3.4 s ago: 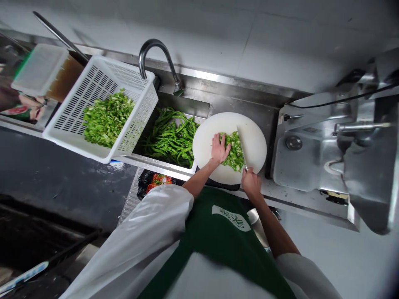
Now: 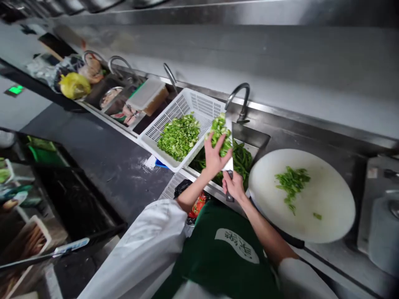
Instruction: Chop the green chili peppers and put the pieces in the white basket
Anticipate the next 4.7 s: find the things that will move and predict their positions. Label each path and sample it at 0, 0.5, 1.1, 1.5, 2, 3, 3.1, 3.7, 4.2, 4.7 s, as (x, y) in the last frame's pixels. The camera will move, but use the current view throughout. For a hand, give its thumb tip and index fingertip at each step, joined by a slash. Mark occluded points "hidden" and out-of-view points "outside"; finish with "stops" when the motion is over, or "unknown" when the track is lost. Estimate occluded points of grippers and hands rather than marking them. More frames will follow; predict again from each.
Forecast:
steel cleaver with black handle: (228, 149) (234, 151) (333, 241) (330, 229) (306, 199) (198, 121) (184, 120) (282, 171) (312, 208) (310, 206)
large pile of chopped green chili: (220, 135) (172, 129) hidden hidden hidden hidden hidden hidden hidden hidden
small pile of chopped green chili: (292, 183) (292, 183) (292, 183) (301, 193) (299, 194) (194, 125) (175, 119) hidden hidden hidden
left hand: (231, 148)/(225, 134) (173, 131)/(174, 129) (283, 192)/(286, 168) (299, 202)/(312, 189) (304, 208)/(307, 190) (201, 125)/(194, 116) (181, 117)/(175, 112) (214, 153)/(215, 151) (226, 174)/(230, 166) (221, 176)/(226, 169)
right hand: (223, 169)/(226, 177) (235, 176)/(238, 182) (320, 255)/(317, 267) (320, 242)/(318, 254) (294, 213)/(292, 219) (202, 151)/(202, 150) (192, 142)/(192, 141) (283, 198)/(287, 201) (305, 232)/(310, 241) (298, 230)/(304, 239)

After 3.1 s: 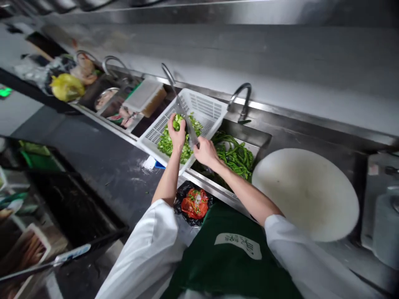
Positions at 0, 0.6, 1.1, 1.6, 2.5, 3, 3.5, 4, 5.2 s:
steel cleaver with black handle: (188, 125) (286, 174) (316, 209) (314, 207) (313, 207) (309, 207) (312, 207) (359, 228) (351, 230)
bunch of whole green chili peppers: hidden hidden hidden hidden (224, 172) (228, 163) (240, 141) hidden (309, 192)
left hand: (184, 121)/(177, 115) (216, 156)/(217, 154) (228, 176)/(231, 167) (222, 177)/(227, 170) (219, 176)/(224, 173) (223, 168)/(227, 165) (240, 152)/(239, 145) unknown
right hand: (196, 146)/(196, 146) (289, 201)/(293, 204) (311, 234)/(317, 243) (304, 232)/(311, 241) (302, 232)/(305, 240) (300, 230)/(301, 236) (307, 232)/(307, 237) (347, 251)/(341, 253) (336, 254)/(331, 254)

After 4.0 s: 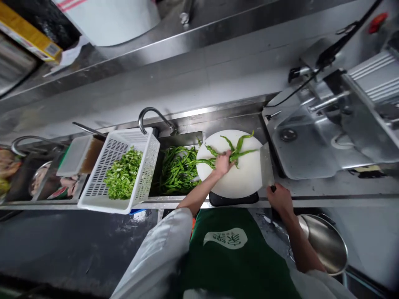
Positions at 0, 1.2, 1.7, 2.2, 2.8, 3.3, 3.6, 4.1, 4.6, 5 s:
bunch of whole green chili peppers: hidden (229, 160) (228, 157) (228, 166) (230, 166) (229, 161) (227, 165) (230, 162) (228, 160) (220, 165)

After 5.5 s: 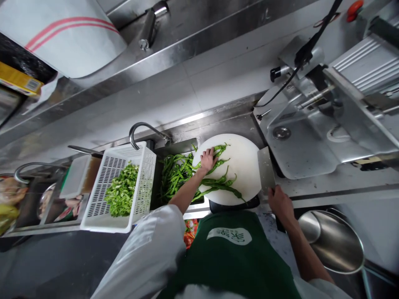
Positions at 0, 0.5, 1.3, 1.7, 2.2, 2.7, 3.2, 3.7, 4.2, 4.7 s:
steel cleaver with black handle: (266, 169) (241, 159) (232, 153) (243, 161) (248, 170) (250, 171) (257, 177) (257, 176) (257, 175) (250, 193)
left hand: (217, 158)/(213, 148) (218, 158)/(218, 159) (218, 159)/(221, 154) (221, 168)/(223, 166) (231, 163)/(233, 161) (223, 181)/(224, 180) (233, 192)/(234, 184) (227, 188)/(229, 185) (230, 192)/(229, 184) (231, 187)/(232, 182)
right hand: (269, 190)/(272, 193) (253, 176)/(255, 178) (242, 165)/(245, 167) (255, 176)/(259, 178) (261, 188)/(262, 190) (264, 190)/(267, 193) (271, 199)/(273, 202) (270, 198)/(273, 201) (270, 198)/(273, 201) (266, 224)/(269, 229)

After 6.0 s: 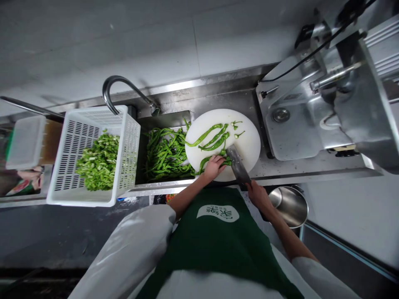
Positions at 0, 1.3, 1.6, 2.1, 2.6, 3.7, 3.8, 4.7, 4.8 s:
steel cleaver with black handle: (238, 164) (255, 166) (271, 164) (275, 163) (279, 165) (253, 161) (251, 164) (256, 132) (247, 127)
bunch of whole green chili peppers: (212, 148) (211, 151) (212, 150) (212, 150) (212, 150) (212, 150) (212, 150) (222, 143) (222, 146)
handful of chili stem ends: (237, 129) (237, 129) (236, 150) (231, 127) (240, 134) (151, 222) hidden hidden hidden
left hand: (225, 164)/(225, 161) (230, 155)/(228, 152) (240, 158)/(242, 152) (238, 127)/(238, 124) (245, 138)/(244, 135) (152, 216)/(149, 216) (153, 209)/(150, 208) (237, 148)/(232, 138) (226, 139)/(222, 131)
right hand: (247, 185)/(248, 188) (277, 186)/(277, 188) (282, 188)/(282, 192) (283, 186)/(283, 190) (286, 186)/(286, 191) (264, 182)/(267, 183) (263, 183)/(267, 183) (268, 151)/(267, 150) (261, 145)/(258, 142)

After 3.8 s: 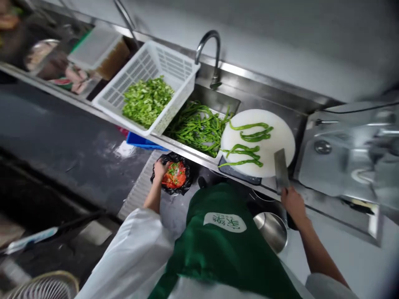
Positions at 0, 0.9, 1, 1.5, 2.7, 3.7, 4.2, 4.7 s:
steel cleaver with black handle: (281, 169) (303, 145) (297, 137) (295, 144) (279, 143) (282, 148) (280, 151) (284, 162)
bunch of whole green chili peppers: (248, 145) (261, 141) (262, 142) (256, 143) (249, 142) (252, 143) (249, 145) (247, 145)
left hand: (176, 158)/(172, 157) (275, 150)/(276, 140) (274, 136)/(272, 128) (269, 149)/(264, 131) (266, 150)/(267, 136) (267, 135)/(264, 131) (268, 149)/(271, 138) (266, 152)/(271, 140)
right hand: (285, 190)/(286, 192) (305, 166)/(302, 166) (302, 158)/(297, 155) (297, 169)/(293, 167) (283, 168)/(279, 164) (283, 168)/(280, 169) (287, 170)/(283, 172) (279, 175)/(275, 184)

